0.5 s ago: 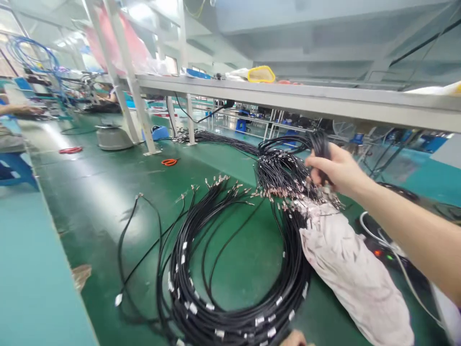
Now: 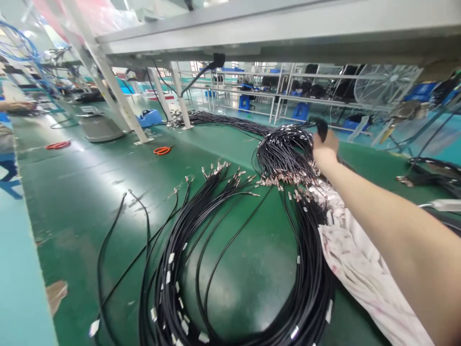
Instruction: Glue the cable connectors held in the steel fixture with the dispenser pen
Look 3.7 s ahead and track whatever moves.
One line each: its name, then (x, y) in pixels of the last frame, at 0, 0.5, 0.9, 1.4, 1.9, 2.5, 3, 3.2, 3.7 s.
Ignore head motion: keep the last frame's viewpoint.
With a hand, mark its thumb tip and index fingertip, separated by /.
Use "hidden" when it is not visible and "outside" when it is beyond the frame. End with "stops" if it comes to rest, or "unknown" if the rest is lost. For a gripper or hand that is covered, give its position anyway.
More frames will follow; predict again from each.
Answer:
bundle of black cables with metal connectors: (310, 131) (326, 151) hidden hidden hidden hidden hidden hidden hidden
right hand: (306, 137)/(310, 131) (311, 205)/(307, 188) outside unknown

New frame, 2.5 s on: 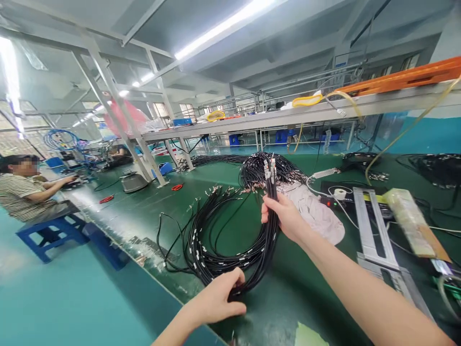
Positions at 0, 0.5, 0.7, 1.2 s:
bundle of black cables with metal connectors: (267, 252) (288, 253) (267, 242) (240, 246)
left hand: (243, 305)/(246, 285) (296, 260)/(295, 265) (266, 236)/(270, 240) (235, 227)/(242, 228)
right hand: (262, 199)/(265, 201) (285, 229)/(282, 219) (278, 218)/(273, 200) (239, 206)/(244, 200)

